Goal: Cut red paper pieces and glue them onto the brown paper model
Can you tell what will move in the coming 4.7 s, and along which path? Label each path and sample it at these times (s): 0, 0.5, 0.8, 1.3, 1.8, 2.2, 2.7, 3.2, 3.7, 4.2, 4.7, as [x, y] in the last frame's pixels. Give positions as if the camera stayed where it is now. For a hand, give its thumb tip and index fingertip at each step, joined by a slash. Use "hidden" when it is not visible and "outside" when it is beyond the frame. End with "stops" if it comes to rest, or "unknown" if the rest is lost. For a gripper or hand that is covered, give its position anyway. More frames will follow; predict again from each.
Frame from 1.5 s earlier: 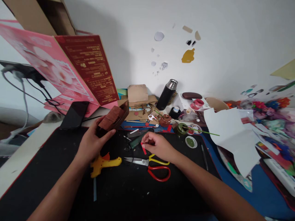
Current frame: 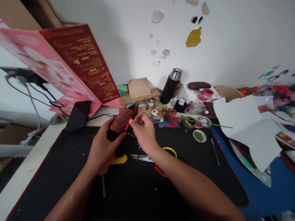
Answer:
brown paper boat model: [123, 120] [123, 120] [123, 120] [124, 120] [124, 120] [124, 120] [124, 120] [120, 120] [127, 126] [134, 133] [131, 137]
red paper strip: [127, 126] [128, 126] [128, 126] [128, 127] [128, 126] [128, 127] [129, 126] [123, 121] [128, 123] [133, 131] [130, 134]
left hand: [125, 132]/[116, 118] [125, 132]/[117, 118] [125, 132]/[117, 118] [126, 132]/[118, 118] [126, 132]/[118, 119] [126, 132]/[119, 118] [126, 133]/[119, 119] [123, 130]/[114, 119] [125, 136]/[122, 122] [130, 144]/[129, 127] [125, 139]/[128, 129]
right hand: [129, 119]/[136, 122] [130, 119]/[137, 122] [130, 120]/[137, 122] [130, 120]/[137, 123] [130, 121]/[136, 122] [130, 120]/[137, 122] [131, 120]/[137, 123] [137, 121]/[143, 123] [146, 120]/[144, 118] [147, 128]/[146, 126] [145, 131]/[144, 128]

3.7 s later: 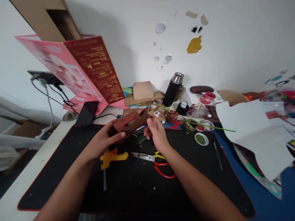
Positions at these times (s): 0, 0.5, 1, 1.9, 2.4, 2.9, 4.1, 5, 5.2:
brown paper boat model: [130, 124] [135, 130] [132, 134] [134, 133] stops
red paper strip: [130, 121] [135, 128] [131, 131] [135, 130] [137, 131] stops
left hand: [127, 132]/[125, 120] [131, 139]/[131, 125] [126, 134]/[130, 127] [131, 135]/[132, 125] [133, 136]/[133, 125] stops
right hand: [147, 119]/[145, 118] [148, 125]/[147, 125] [145, 128]/[145, 127] stops

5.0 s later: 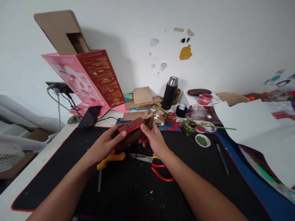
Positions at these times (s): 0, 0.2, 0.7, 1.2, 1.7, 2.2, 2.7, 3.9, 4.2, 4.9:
left hand: [129, 131]/[132, 125] [129, 131]/[131, 125] [127, 129]/[130, 125] [129, 131]/[131, 125] [129, 130]/[130, 125] [129, 131]/[130, 125] [126, 128]/[129, 125] [120, 123]/[131, 127] [120, 124]/[133, 131] [123, 127]/[134, 126]
right hand: [140, 124]/[143, 124] [140, 124]/[142, 124] [140, 124]/[142, 124] [140, 124]/[142, 124] [140, 124]/[143, 124] [140, 124]/[143, 124] [140, 124]/[142, 123] [141, 124]/[143, 124] [141, 124]/[142, 125] [148, 121]/[142, 123]

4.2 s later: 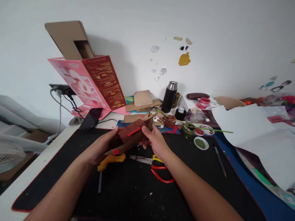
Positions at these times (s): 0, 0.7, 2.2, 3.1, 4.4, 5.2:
brown paper boat model: [131, 134] [130, 135] [124, 120] [120, 130] [121, 118] [124, 118]
red paper strip: [134, 131] [136, 133] [129, 118] hidden hidden hidden
red paper strip with white back: hidden hidden hidden hidden [137, 133] [138, 125]
left hand: [122, 126]/[134, 132] [124, 129]/[135, 128] [124, 129]/[122, 116] [107, 118]/[112, 118] [107, 120]/[110, 120] [110, 120]/[112, 120]
right hand: [142, 126]/[142, 127] [149, 123]/[143, 125] [126, 144]/[129, 131] [143, 125]/[137, 133] [139, 135]/[140, 137] [137, 131]/[139, 130]

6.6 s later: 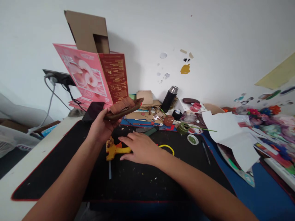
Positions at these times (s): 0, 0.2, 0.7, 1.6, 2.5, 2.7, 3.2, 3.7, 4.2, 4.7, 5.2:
brown paper boat model: [124, 108] [122, 107] [103, 101] [128, 112] [130, 114] stops
yellow hot glue gun: [114, 150] [114, 150] [119, 141] [146, 124] [153, 121] [153, 121] [153, 121] [153, 120] [152, 121] [151, 122] [149, 123]
left hand: [110, 108]/[112, 109] [107, 108]/[110, 109] [87, 103]/[94, 101] [116, 112]/[121, 111] [118, 115]/[124, 114] stops
right hand: [119, 160]/[119, 139] [116, 158]/[119, 145] [119, 149]/[118, 144] [142, 127]/[139, 134] [149, 121]/[146, 130] [149, 121]/[146, 131] [149, 121]/[147, 132] [149, 121]/[147, 131] [148, 122]/[146, 133] [147, 123]/[145, 134] [145, 125]/[144, 135]

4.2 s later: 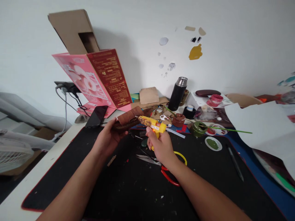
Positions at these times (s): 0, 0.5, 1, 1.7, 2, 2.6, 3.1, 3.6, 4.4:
yellow hot glue gun: [153, 125] [152, 126] [150, 127] [148, 129] [148, 129] [149, 128] [150, 127] [151, 126] [153, 125]
right hand: [147, 126]/[147, 139] [146, 128]/[147, 140] [144, 130]/[146, 142] [141, 132]/[139, 138] [141, 132]/[139, 138] [142, 131]/[140, 137] [144, 130]/[146, 141] [145, 129]/[146, 140] [147, 127]/[148, 140]

